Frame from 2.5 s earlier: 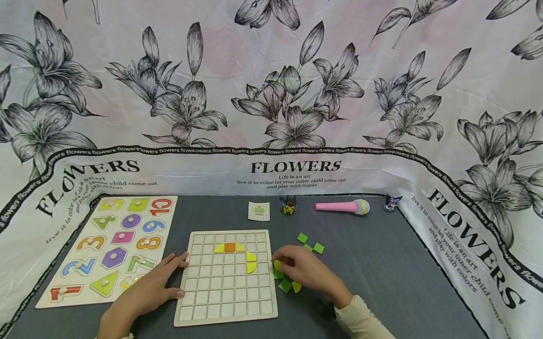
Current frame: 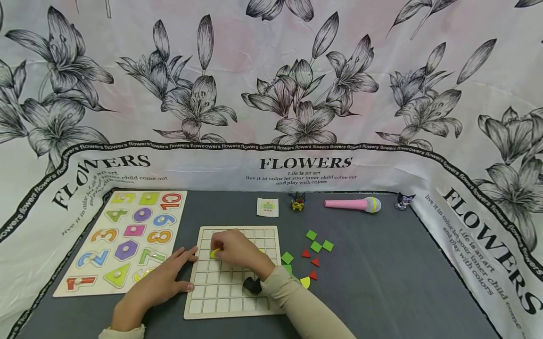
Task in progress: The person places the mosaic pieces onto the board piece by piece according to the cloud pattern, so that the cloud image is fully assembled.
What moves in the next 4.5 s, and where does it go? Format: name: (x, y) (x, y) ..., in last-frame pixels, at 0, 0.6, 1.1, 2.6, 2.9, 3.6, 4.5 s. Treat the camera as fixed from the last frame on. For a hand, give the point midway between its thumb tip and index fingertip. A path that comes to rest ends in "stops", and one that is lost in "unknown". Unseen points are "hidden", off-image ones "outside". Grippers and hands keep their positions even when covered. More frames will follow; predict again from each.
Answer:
yellow quarter-circle mosaic piece: (305, 282) (305, 282) (305, 282) (304, 284) (306, 283) (305, 282) (237, 262)
right hand: (220, 251) (222, 251) (222, 251) (306, 276) (306, 284) (304, 282) (240, 263)

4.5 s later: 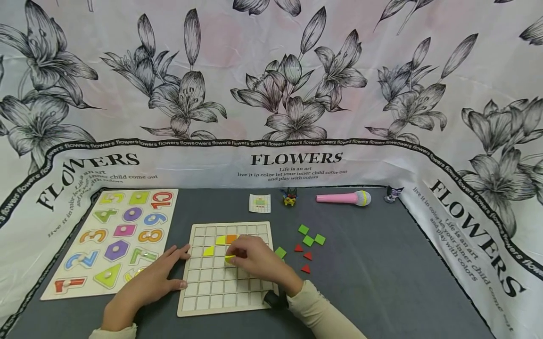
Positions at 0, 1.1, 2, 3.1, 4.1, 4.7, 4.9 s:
yellow quarter-circle mosaic piece: (230, 258) (207, 262) stops
green square mosaic piece: (304, 230) (304, 230) (304, 230) (302, 229) (303, 228) (278, 232) (265, 236)
right hand: (233, 259) (216, 257) (241, 251) (306, 224) (307, 226) (283, 228) (271, 232)

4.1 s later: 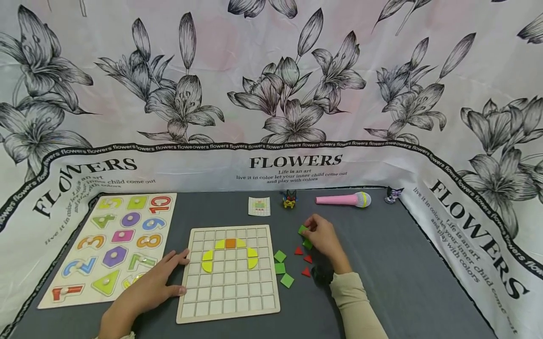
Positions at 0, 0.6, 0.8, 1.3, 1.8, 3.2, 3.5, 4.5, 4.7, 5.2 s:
green square mosaic piece: (303, 231) (278, 235) (265, 239) (238, 248) (222, 253) (217, 255) stops
right hand: (307, 228) (283, 231) (270, 236) (243, 245) (230, 249) (223, 250) (223, 251) (274, 247) (281, 253) (284, 256)

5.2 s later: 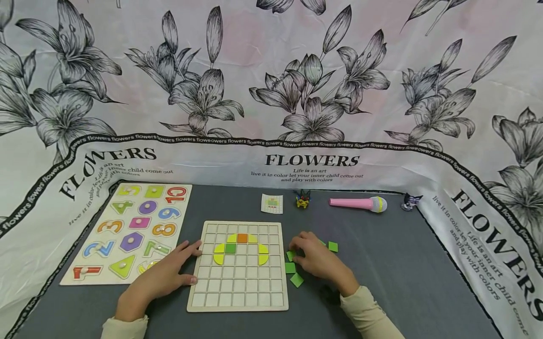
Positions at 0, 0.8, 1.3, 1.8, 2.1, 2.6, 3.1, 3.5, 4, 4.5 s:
green square mosaic piece: (291, 255) (279, 250) (256, 248) (242, 247) stops
right hand: (295, 255) (282, 247) (262, 245) (249, 244) (246, 245) (246, 245) (256, 244) (278, 240) (295, 253) (301, 275)

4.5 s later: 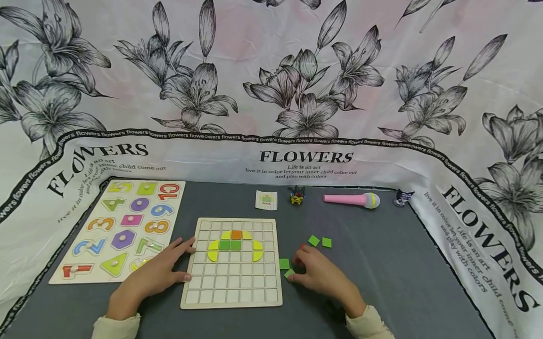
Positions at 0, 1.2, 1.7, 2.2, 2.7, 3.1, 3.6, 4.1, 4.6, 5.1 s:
green square mosaic piece: (289, 274) (272, 257) (251, 243) (245, 244) stops
green square mosaic piece: (327, 242) (327, 242) (327, 242) (327, 242) (327, 242) (327, 242) (326, 242) (326, 243) (328, 241) (315, 237)
right hand: (295, 271) (277, 253) (257, 240) (252, 240) (252, 241) (266, 237) (304, 233) (328, 241) (331, 242) (321, 237)

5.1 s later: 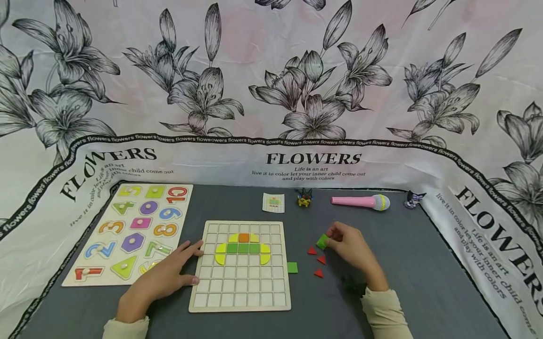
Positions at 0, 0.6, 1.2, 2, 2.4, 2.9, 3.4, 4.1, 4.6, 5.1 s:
green square mosaic piece: (323, 239) (266, 250) (253, 260) stops
green square mosaic piece: (321, 245) (321, 245) (321, 245) (321, 245) (321, 245) (321, 245) (320, 243) (311, 242) (293, 241) (263, 247)
right hand: (329, 239) (272, 247) (259, 256) (262, 252) (284, 244) (319, 237) (326, 243) (319, 239) (300, 237) (269, 243)

